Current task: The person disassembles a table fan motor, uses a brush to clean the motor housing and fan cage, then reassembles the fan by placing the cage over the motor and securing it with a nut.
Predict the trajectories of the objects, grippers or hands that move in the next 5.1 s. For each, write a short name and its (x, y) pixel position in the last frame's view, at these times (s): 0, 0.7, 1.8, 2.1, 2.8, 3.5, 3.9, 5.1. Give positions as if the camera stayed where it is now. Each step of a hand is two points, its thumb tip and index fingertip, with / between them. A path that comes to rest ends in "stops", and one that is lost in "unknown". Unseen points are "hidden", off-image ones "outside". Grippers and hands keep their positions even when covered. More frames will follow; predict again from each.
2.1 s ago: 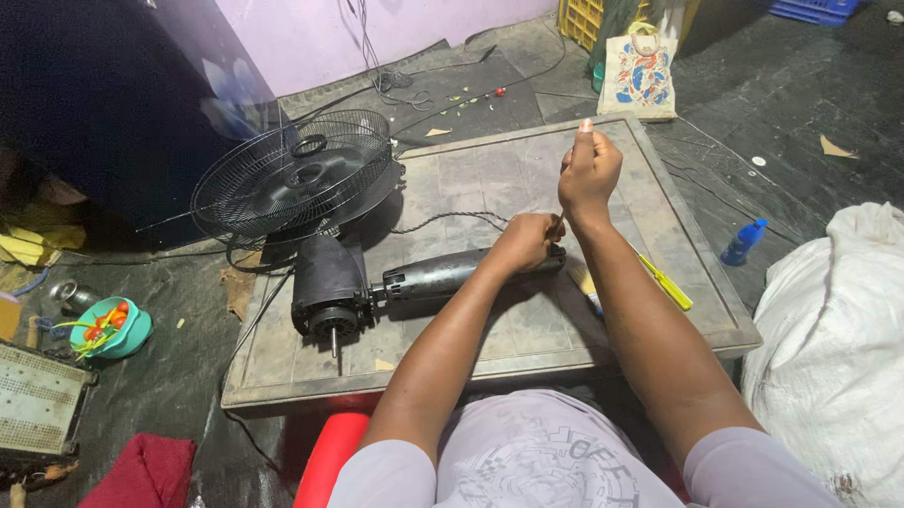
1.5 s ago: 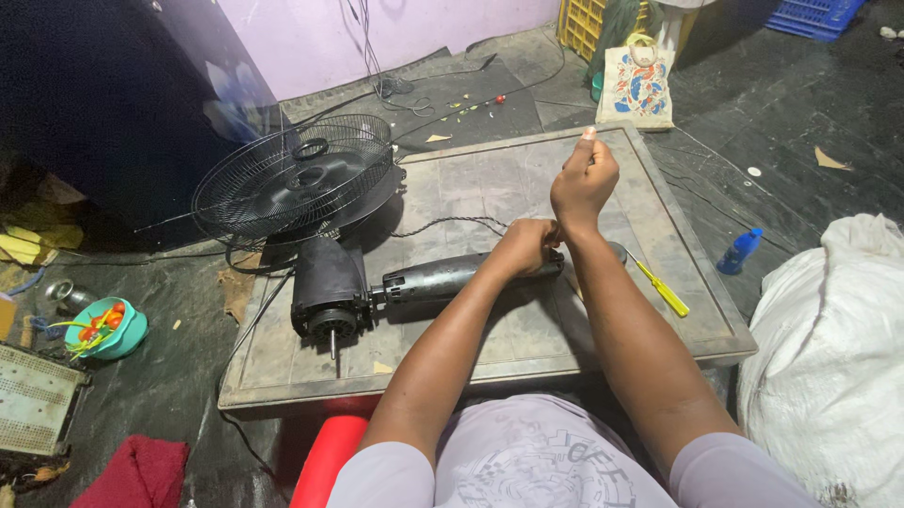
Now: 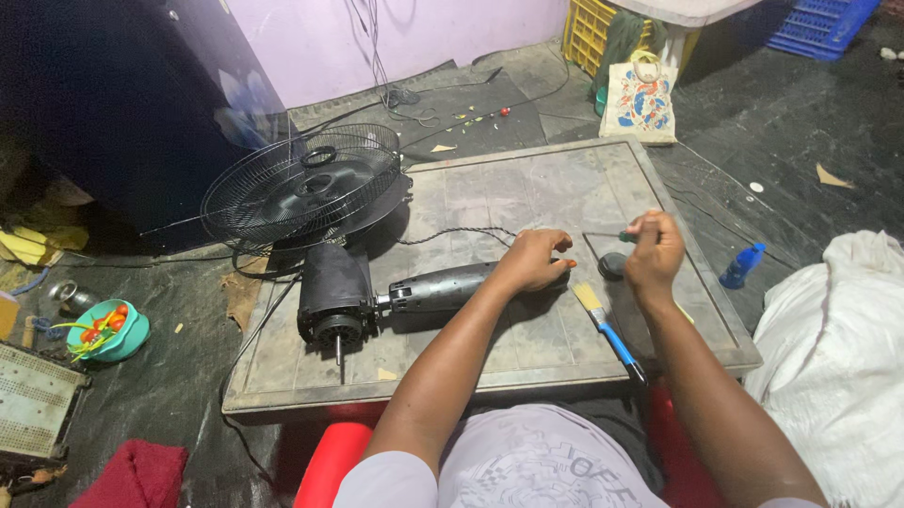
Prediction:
black fan motor with stand column: (387, 296) (387, 298) (387, 299) (390, 298) (386, 294) (444, 277) (457, 276) (463, 153)
green-handled screwdriver: (626, 234) (582, 267) (623, 272) stops
left hand: (572, 262)/(567, 243) (572, 264)/(570, 246) (498, 208)/(499, 208) (467, 191)/(446, 179) (319, 289)/(324, 308) (397, 295)/(397, 304) (414, 310)/(384, 299) (433, 272)/(384, 167)
right hand: (649, 212)/(637, 229) (554, 310)/(572, 308) (477, 267)/(491, 204) (479, 320)/(470, 243) (480, 297)/(479, 287) (524, 260)/(517, 237) (528, 264)/(524, 230) (436, 225)/(429, 202)

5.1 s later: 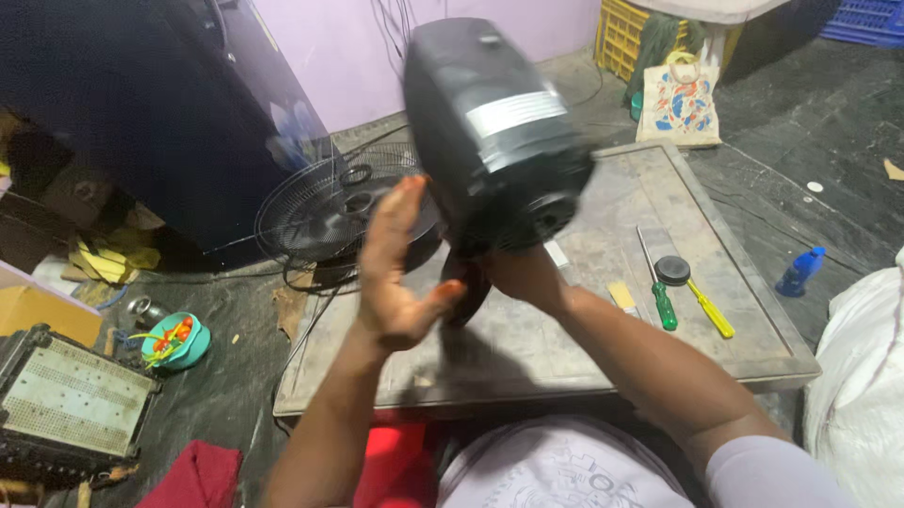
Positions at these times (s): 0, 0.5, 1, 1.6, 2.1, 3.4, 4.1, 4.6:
black fan motor with stand column: (487, 169) (547, 248) (508, 284) (503, 294) (510, 291) (508, 287) (510, 290) (504, 280)
blue-handled paintbrush: (626, 302) (626, 302) (626, 302) (620, 311) (629, 310) (551, 320) (589, 301) (613, 285)
left hand: (459, 284)/(412, 186) (509, 317)/(468, 294) (482, 323)/(448, 292) (517, 317)/(489, 267) (509, 303)/(495, 284) (510, 303)/(495, 284) (512, 304)/(496, 285) (507, 288)/(490, 271)
right hand: (463, 239)/(456, 218) (509, 250)/(508, 252) (483, 300)/(487, 325) (610, 342)/(625, 308) (631, 318)/(617, 294) (546, 325)/(544, 316) (585, 283)/(590, 266) (596, 283)/(593, 270)

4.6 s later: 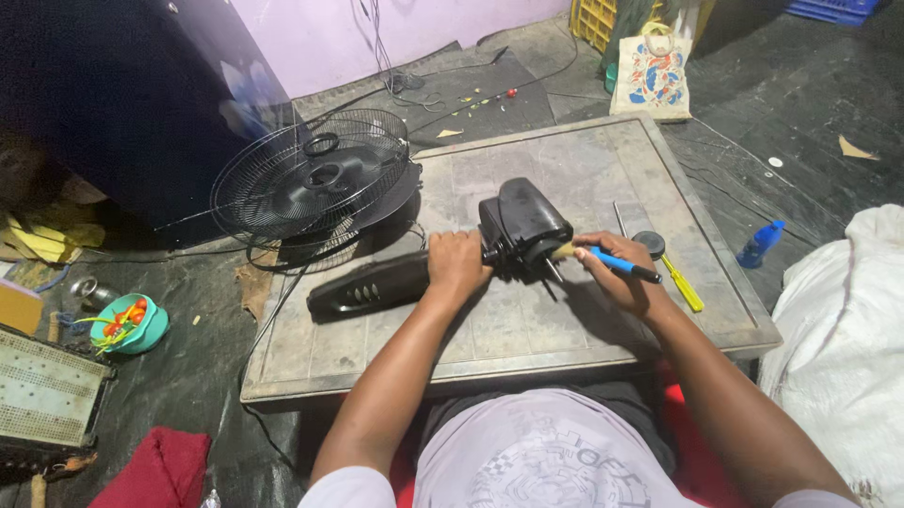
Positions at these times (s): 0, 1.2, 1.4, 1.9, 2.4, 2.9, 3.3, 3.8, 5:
blue-handled paintbrush: (605, 260) (573, 267) (592, 262) (581, 267) (589, 273) (586, 271) (591, 270) (588, 274) (574, 280)
right hand: (580, 257)/(576, 244) (562, 266)/(559, 252) (569, 260)/(564, 248) (567, 266)/(566, 244) (571, 269)/(562, 252) (572, 269)/(564, 248) (579, 268)/(575, 250) (578, 265)/(575, 241) (565, 277)/(553, 249)

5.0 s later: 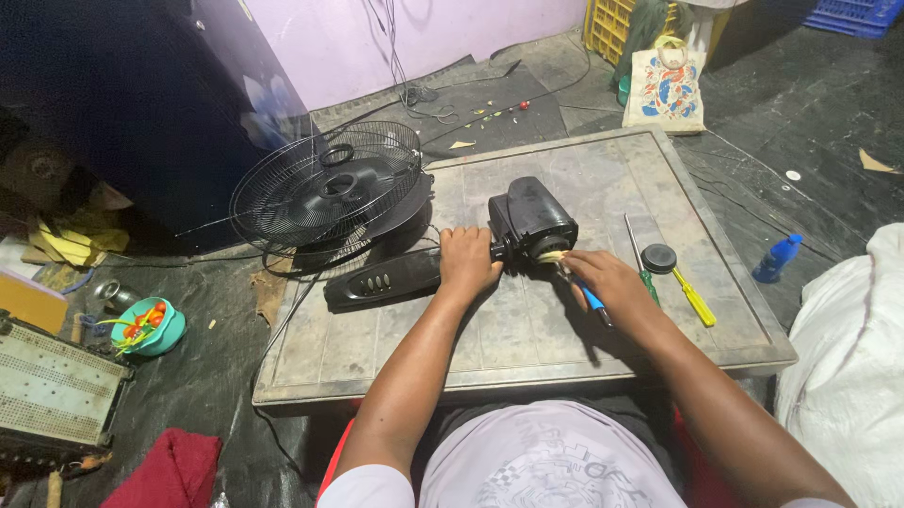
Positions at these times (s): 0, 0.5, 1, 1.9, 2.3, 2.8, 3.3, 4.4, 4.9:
blue-handled paintbrush: (585, 291) (585, 283) (590, 284) (592, 285) (576, 287) (518, 297) (520, 278) (528, 289) (538, 285)
right hand: (576, 288)/(563, 260) (575, 279)/(565, 259) (574, 278)/(566, 261) (587, 289)/(583, 270) (562, 280)/(555, 262) (511, 287)/(511, 271) (510, 270)/(509, 252) (518, 276)/(518, 262) (526, 269)/(526, 257)

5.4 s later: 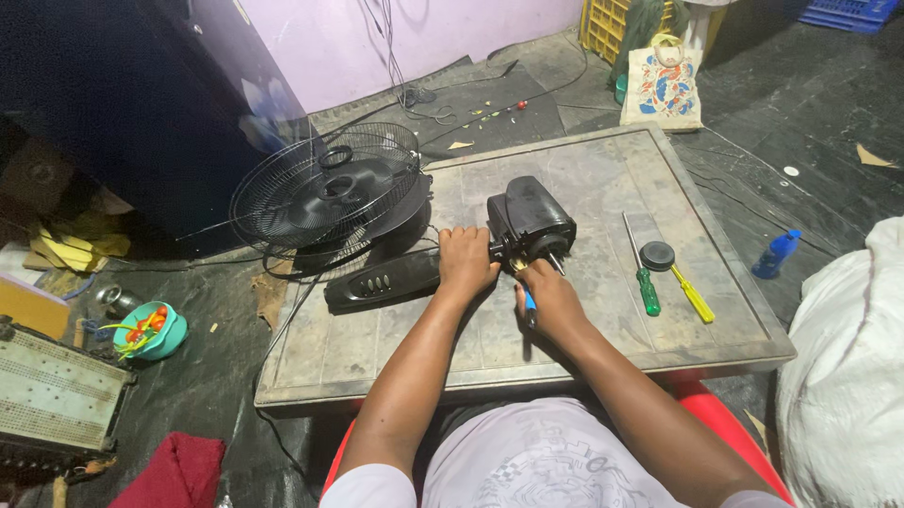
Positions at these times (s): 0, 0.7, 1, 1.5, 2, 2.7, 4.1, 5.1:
blue-handled paintbrush: (527, 295) (607, 274) (608, 260) (595, 269) (592, 269) (553, 294) (585, 275) (610, 264)
right hand: (521, 288)/(518, 275) (582, 284)/(575, 278) (584, 254)/(583, 244) (571, 265)/(563, 269) (583, 254)/(570, 257) (530, 295)/(533, 276) (560, 277)/(553, 271) (588, 243)/(597, 237)

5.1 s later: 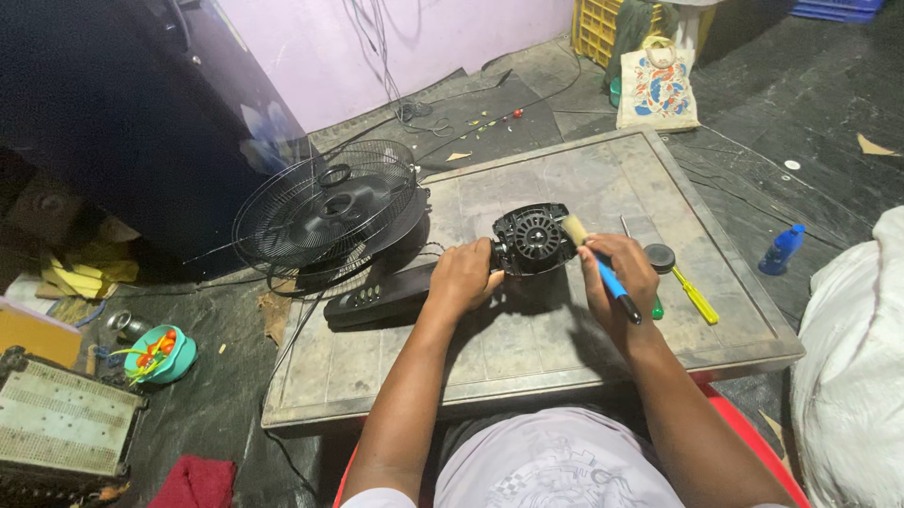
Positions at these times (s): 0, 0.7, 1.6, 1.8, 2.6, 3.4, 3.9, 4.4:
black fan motor with stand column: (496, 255) (506, 271) (494, 271) stops
blue-handled paintbrush: (603, 270) (605, 263) (634, 257) (651, 251) (595, 289) stops
round wire fan cage: (328, 205) (328, 205) (328, 205) (328, 205) (328, 205) (324, 202) (319, 114) (422, 141)
black plastic ring nut: (333, 175) (333, 175) (333, 175) (333, 175) (333, 175) (329, 169) (243, 89) (439, 239)
left hand: (504, 274)/(484, 252) (507, 284)/(494, 268) (490, 287)/(479, 253) (493, 286)/(479, 253) (434, 230)/(417, 229) (338, 237)/(345, 236) (353, 243)/(327, 220) (373, 251)/(363, 227)
right hand: (582, 248)/(591, 242) (581, 253)/(587, 253) (608, 240)/(612, 243) (629, 229)/(627, 231) (601, 285)/(591, 263) (592, 274)/(592, 256) (604, 254)/(608, 243) (608, 238)/(615, 229)

